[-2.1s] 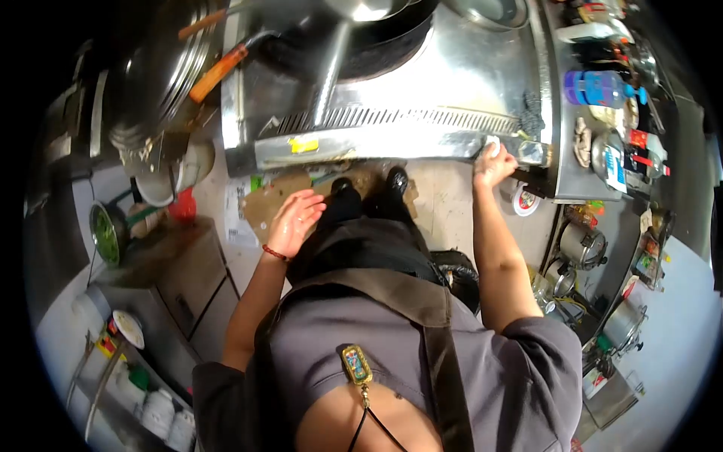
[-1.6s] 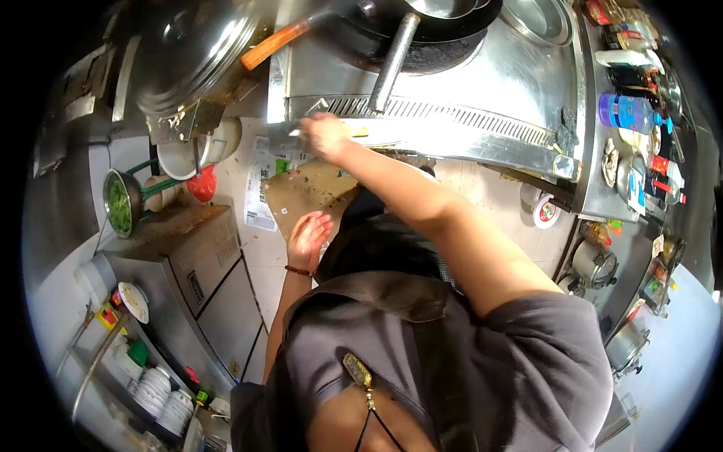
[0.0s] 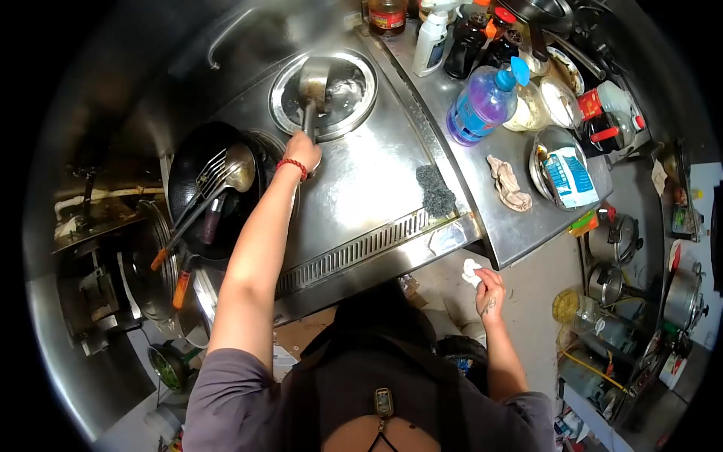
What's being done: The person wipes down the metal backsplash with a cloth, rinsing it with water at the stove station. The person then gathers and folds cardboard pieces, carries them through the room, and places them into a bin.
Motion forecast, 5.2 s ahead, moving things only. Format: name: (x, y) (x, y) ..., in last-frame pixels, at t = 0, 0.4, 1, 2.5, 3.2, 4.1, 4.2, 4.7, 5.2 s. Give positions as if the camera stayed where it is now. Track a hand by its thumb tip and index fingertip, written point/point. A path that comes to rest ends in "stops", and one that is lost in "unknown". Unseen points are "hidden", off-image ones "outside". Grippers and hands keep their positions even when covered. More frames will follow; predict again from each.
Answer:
small white cloth: (471, 271) (480, 221) (422, 170) (463, 229) hidden hidden hidden hidden hidden
steel water ladle: (313, 93) (304, 63) (304, 177) (311, 213) stops
left hand: (312, 142)/(304, 142) (287, 69)/(285, 78) (301, 259)/(299, 240) (296, 393)/(295, 388) outside outside outside (302, 450)/(302, 445) outside
right hand: (484, 283)/(477, 272) (493, 234)/(487, 221) (431, 176)/(434, 166) (465, 240)/(466, 231) (313, 366)/(320, 355) (261, 450)/(262, 443) outside/(266, 451) outside outside

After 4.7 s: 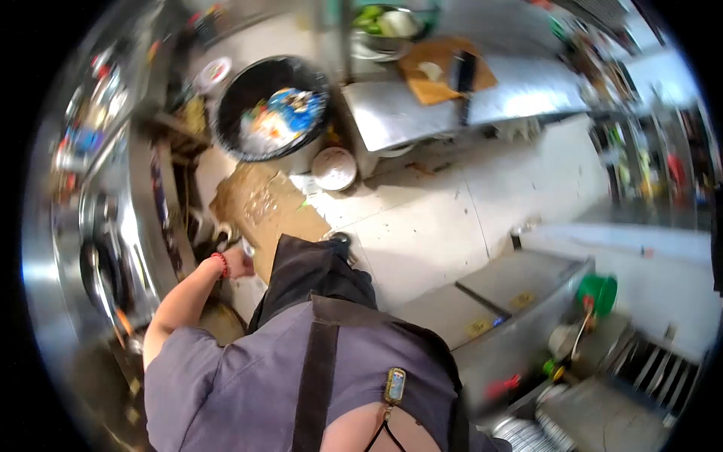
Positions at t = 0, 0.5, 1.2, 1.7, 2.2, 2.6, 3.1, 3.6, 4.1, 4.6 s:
flattened cardboard sheets: (267, 212) (267, 212) (267, 212) (307, 254) (304, 272) (306, 259) (306, 262) (301, 260) (300, 276) (300, 283)
left hand: (252, 271)/(251, 269) (273, 250)/(277, 242) (360, 282)/(360, 282) (366, 270)/(367, 269) (345, 289)/(342, 286) (325, 305)/(328, 302) (333, 302)/(333, 302) (346, 302)/(347, 301) (355, 305)/(354, 304) (346, 292)/(346, 291)
right hand: (436, 340)/(435, 331) (473, 305)/(466, 305) (363, 237)/(363, 237) (335, 241)/(338, 236) (328, 282)/(331, 282) (316, 218)/(321, 222) (316, 211)/(320, 212) (303, 221)/(306, 217) (317, 238)/(315, 233) (324, 264)/(320, 270)

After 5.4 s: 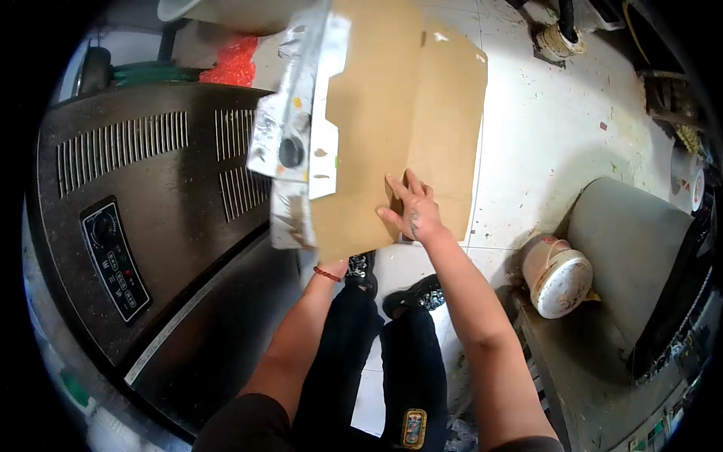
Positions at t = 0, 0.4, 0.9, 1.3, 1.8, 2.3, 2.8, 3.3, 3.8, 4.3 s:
flattened cardboard sheets: (378, 130) (412, 150) (447, 167) (475, 164) (459, 176) (486, 226) (581, 431) hidden outside outside
left hand: (343, 227)/(341, 213) (376, 251)/(381, 224) (422, 236)/(437, 213) (445, 223)/(454, 206) (436, 155)/(420, 145) (430, 246)/(428, 220) outside/(484, 437) unknown
right hand: (386, 210)/(393, 171) (379, 219)/(380, 196) (409, 227)/(411, 209) (486, 264)/(505, 268) (481, 193)/(480, 193) (491, 303)/(495, 277) outside unknown

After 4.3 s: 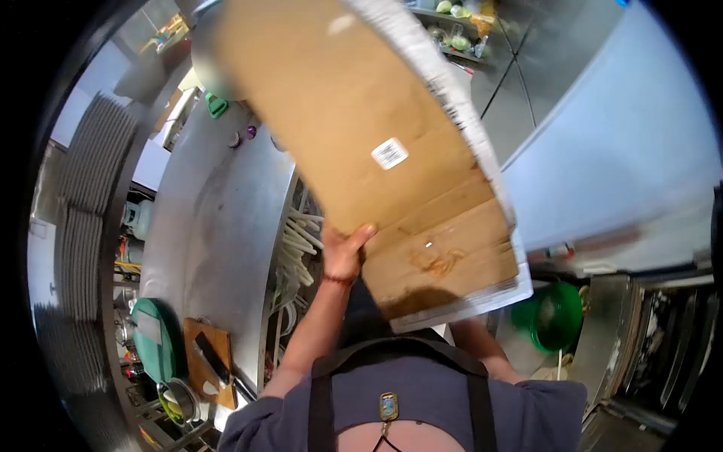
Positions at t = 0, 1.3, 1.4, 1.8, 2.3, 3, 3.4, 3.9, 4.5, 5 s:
flattened cardboard sheets: (390, 164) (469, 88) (468, 86) (408, 57) (336, 28) outside outside outside outside (238, 9)
left hand: (375, 225)/(357, 201) (439, 104)/(435, 100) (438, 101)/(436, 98) (395, 74)/(391, 71) (336, 39)/(326, 44) outside outside outside outside (223, 24)/(221, 25)
right hand: (460, 253)/(444, 243) (486, 165)/(489, 158) (492, 163)/(496, 157) (458, 114)/(463, 106) (372, 40)/(376, 36) outside outside outside outside outside/(257, 1)

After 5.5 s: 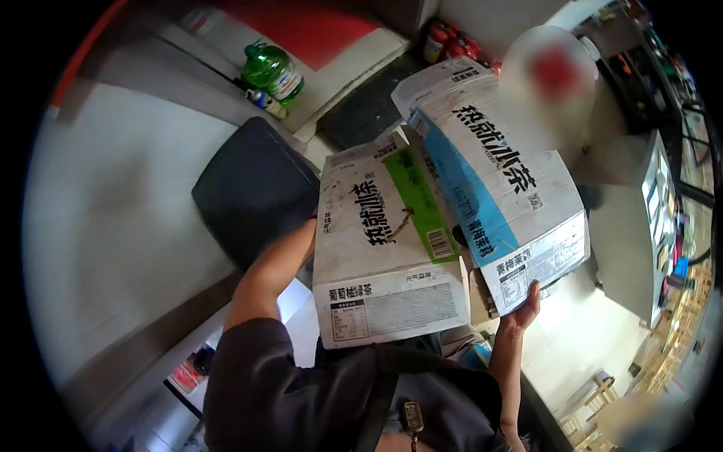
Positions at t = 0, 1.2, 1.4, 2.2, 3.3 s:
flattened cardboard sheets: (446, 203) (328, 227) (333, 232) (352, 206) hidden
dark gray bin lid: (251, 186) (280, 279) (273, 274) (330, 231) hidden
left hand: (345, 216)/(348, 200) (346, 345)/(345, 337) (343, 342)/(334, 329) (400, 278)/(384, 251) (587, 295)/(592, 282)
right hand: (535, 284)/(529, 264) (379, 300)/(368, 287) (380, 306)/(373, 282) (398, 283)/(389, 275) (519, 375)/(515, 376)

